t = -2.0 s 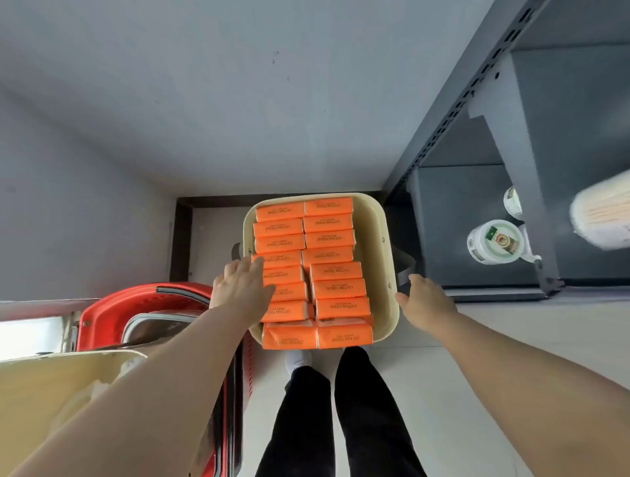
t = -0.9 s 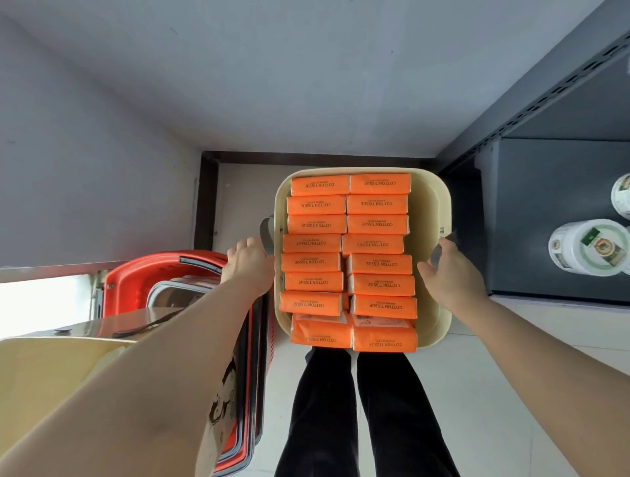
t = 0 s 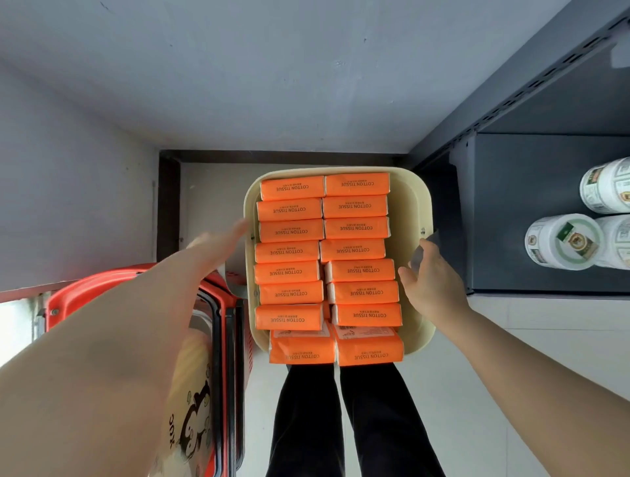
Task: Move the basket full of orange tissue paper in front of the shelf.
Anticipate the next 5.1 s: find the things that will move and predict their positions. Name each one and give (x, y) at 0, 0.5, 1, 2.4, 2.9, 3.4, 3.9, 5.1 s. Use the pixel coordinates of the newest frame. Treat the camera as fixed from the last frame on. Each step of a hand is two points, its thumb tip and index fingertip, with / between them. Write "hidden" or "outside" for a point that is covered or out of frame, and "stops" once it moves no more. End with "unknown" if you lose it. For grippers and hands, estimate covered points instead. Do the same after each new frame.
beige plastic basket: (340, 262) (341, 269) (362, 316) outside outside outside outside outside
orange tissue pack: (292, 188) (294, 193) (314, 225) outside outside outside outside outside
orange tissue pack: (357, 184) (358, 188) (390, 223) outside outside outside outside outside
orange tissue pack: (289, 209) (290, 214) (307, 251) outside outside outside outside outside
orange tissue pack: (355, 207) (355, 212) (384, 248) outside outside outside outside outside
orange tissue pack: (291, 231) (292, 236) (307, 277) outside outside outside outside outside
orange tissue pack: (356, 228) (356, 233) (384, 273) outside outside outside outside outside
orange tissue pack: (287, 252) (287, 258) (301, 300) outside outside outside outside outside
orange tissue pack: (352, 250) (353, 255) (378, 299) outside outside outside outside outside
left hand: (252, 214)/(232, 250) (246, 253)/(243, 260) (269, 313)/(267, 306) outside outside outside outside outside
right hand: (400, 264)/(422, 238) (416, 256)/(439, 245) (452, 306)/(472, 281) outside outside outside outside outside

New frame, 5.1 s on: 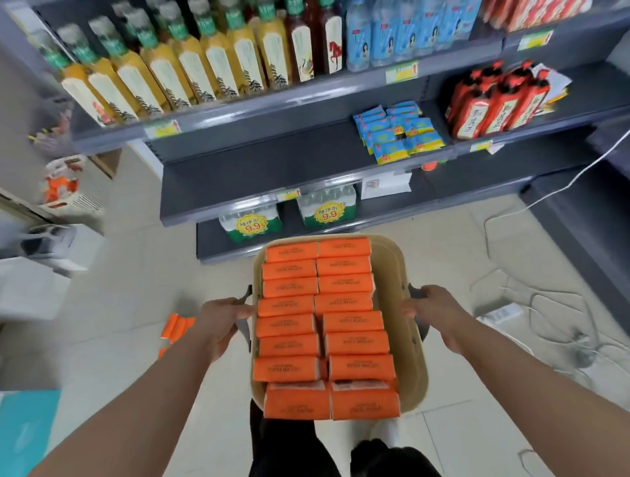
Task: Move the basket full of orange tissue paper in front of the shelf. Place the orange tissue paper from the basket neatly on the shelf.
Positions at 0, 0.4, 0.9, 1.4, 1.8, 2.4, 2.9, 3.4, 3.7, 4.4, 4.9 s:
beige plastic basket: (339, 325) (318, 258) (320, 217) (342, 218) (341, 218) (342, 223) (346, 227) stops
orange tissue pack: (291, 252) (282, 201) (288, 177) (312, 186) (315, 188) (316, 194) stops
orange tissue pack: (344, 247) (325, 197) (322, 173) (341, 181) (343, 184) stops
orange tissue pack: (289, 269) (278, 211) (287, 183) (312, 191) (315, 193) (316, 198) stops
orange tissue pack: (344, 266) (323, 208) (322, 180) (342, 187) (343, 190) (343, 196) stops
orange tissue pack: (290, 287) (279, 224) (289, 192) (315, 198) (317, 199) (317, 205) stops
orange tissue pack: (345, 283) (322, 219) (323, 185) (344, 190) (344, 194) (345, 199) (344, 205) stops
orange tissue pack: (286, 306) (275, 234) (286, 198) (315, 203) (317, 205) (317, 211) stops
orange tissue pack: (344, 302) (319, 231) (321, 193) (344, 197) (344, 200) (344, 206) (345, 211) stops
left hand: (259, 318)/(249, 307) (258, 245)/(254, 243) (271, 209)/(267, 203) (303, 212)/(301, 206) (305, 210)/(304, 205) (307, 216)/(304, 214) (310, 196)/(312, 188) (324, 192)/(326, 185) (326, 206)/(328, 199) (326, 208)/(327, 199) (316, 197)/(316, 191)
right hand: (400, 307)/(406, 304) (362, 229)/(369, 232) (351, 190)/(357, 196) (370, 195)/(374, 195) (370, 200)/(376, 199) (369, 203)/(378, 202) (354, 199)/(352, 190) (345, 198)/(344, 192) (348, 218)/(345, 213) (350, 206)/(346, 201) (347, 193)/(344, 189)

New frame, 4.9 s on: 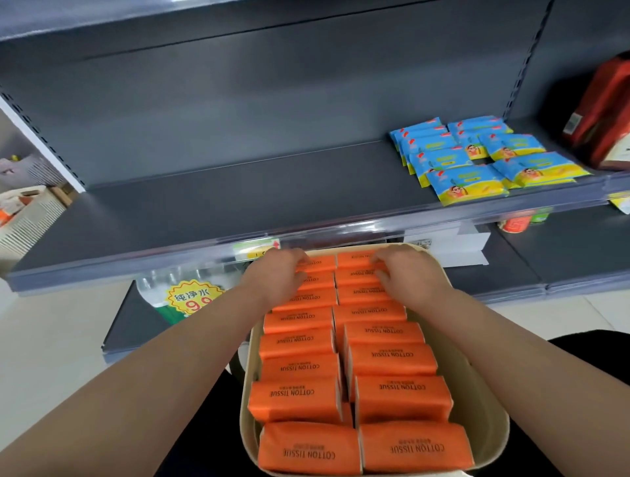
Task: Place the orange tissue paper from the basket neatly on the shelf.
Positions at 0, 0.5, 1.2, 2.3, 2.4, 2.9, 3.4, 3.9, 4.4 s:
orange tissue pack: (314, 263) (317, 261) (312, 258) (313, 254) (317, 244) (306, 248) (310, 242) (316, 175) (339, 141)
orange tissue pack: (360, 259) (360, 256) (357, 247) (367, 261) (370, 263) (367, 264) (379, 254) (389, 183) (382, 174)
left hand: (304, 268)/(307, 255) (313, 255)/(312, 250) (308, 257)/(309, 255) (298, 244)/(302, 244) (298, 233)/(301, 234) (292, 236)/(290, 234) (298, 243)/(299, 216) (304, 173)/(303, 150) (321, 136)/(331, 121)
right hand: (376, 266)/(369, 256) (360, 256)/(359, 242) (365, 236)/(362, 236) (374, 263)/(361, 243) (378, 264)/(366, 244) (378, 262)/(369, 242) (401, 253)/(381, 225) (409, 176)/(396, 151) (398, 169)/(392, 146)

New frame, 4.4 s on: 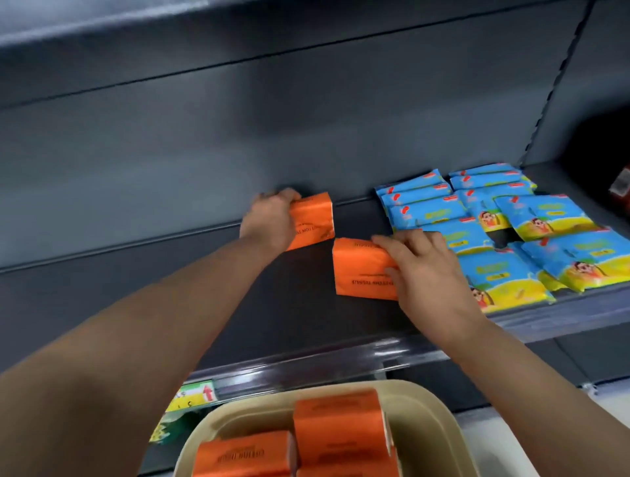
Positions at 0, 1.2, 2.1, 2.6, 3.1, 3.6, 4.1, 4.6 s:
orange tissue pack: (306, 221) (323, 181) stops
orange tissue pack: (368, 269) (345, 225) (331, 200) stops
orange tissue pack: (244, 455) (244, 455) (244, 455) (244, 455) (256, 463) (259, 450) (264, 441) outside
orange tissue pack: (340, 425) (340, 425) (340, 425) (342, 401) (343, 411) (353, 450) (366, 449) outside
left hand: (282, 215)/(296, 192) (279, 203)/(291, 179) (256, 223)/(269, 197) (251, 395)/(265, 366) (249, 429)/(260, 400) (255, 449)/(254, 429) (245, 413)/(242, 395) outside/(225, 434)
right hand: (390, 270)/(379, 237) (361, 209)/(346, 187) (332, 249)/(324, 216) (340, 407)/(331, 384) (341, 428)/(338, 393) (349, 469)/(334, 414) outside/(357, 418) outside/(350, 430)

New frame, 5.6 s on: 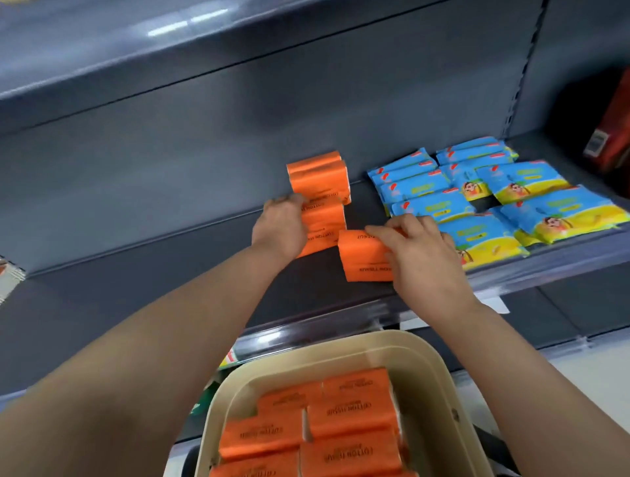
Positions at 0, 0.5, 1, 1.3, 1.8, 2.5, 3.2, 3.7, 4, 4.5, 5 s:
orange tissue pack: (316, 227) (335, 193) (323, 184) stops
orange tissue pack: (372, 256) (373, 245) (373, 234) (338, 212) (322, 206) stops
orange tissue pack: (262, 433) (262, 433) (262, 433) (262, 433) (262, 433) (262, 433) (274, 421) (281, 419) (280, 404) (273, 303) (321, 259)
orange tissue pack: (352, 413) (352, 413) (352, 413) (352, 413) (352, 413) (352, 413) (347, 392) (373, 419) (379, 415) (398, 329) (397, 288)
left hand: (296, 221)/(303, 194) (315, 188)/(321, 168) (296, 202)/(293, 175) (276, 208)/(274, 180) (285, 214)/(286, 187) (285, 381)/(290, 349) (270, 419)/(275, 384) (270, 419)/(283, 401) (260, 399)/(267, 380) (248, 295)/(250, 269) (295, 257)/(302, 227)
right hand: (399, 261)/(370, 226) (399, 250)/(376, 215) (395, 230)/(373, 205) (359, 202)/(336, 180) (349, 204)/(325, 174) (337, 385)/(331, 357) (347, 387)/(333, 349) (377, 421)/(355, 368) (387, 415)/(365, 362) (420, 334)/(402, 288) (424, 291)/(402, 253)

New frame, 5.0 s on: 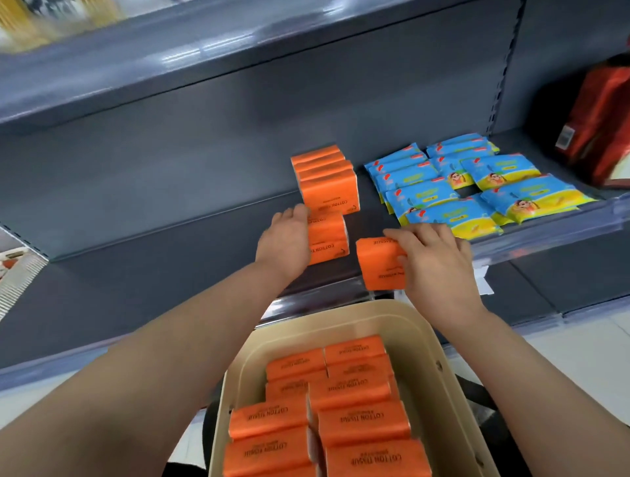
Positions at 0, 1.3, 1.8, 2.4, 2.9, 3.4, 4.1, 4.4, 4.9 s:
orange tissue pack: (321, 239) (329, 196) stops
orange tissue pack: (386, 263) (342, 220) (328, 220) (328, 236) stops
orange tissue pack: (270, 416) (270, 416) (270, 416) (270, 416) (270, 416) (270, 416) (281, 406) (280, 402) (288, 340)
orange tissue pack: (353, 391) (353, 391) (353, 391) (353, 391) (342, 362) (345, 361) (353, 376) (350, 377) (369, 345)
left hand: (298, 238)/(304, 212) (291, 225)/(290, 198) (285, 232)/(286, 205) (280, 340)/(290, 316) (268, 361)/(281, 340) (276, 359)/(289, 338) (286, 407)/(282, 392) (265, 391)/(272, 381) (271, 331)/(272, 306)
right hand: (409, 264)/(390, 231) (364, 214)/(346, 193) (352, 213)/(331, 188) (342, 349)/(335, 328) (346, 354)/(342, 335) (347, 347)/(351, 335) (355, 374)/(349, 338) (352, 368)/(347, 333) (377, 333)/(365, 299)

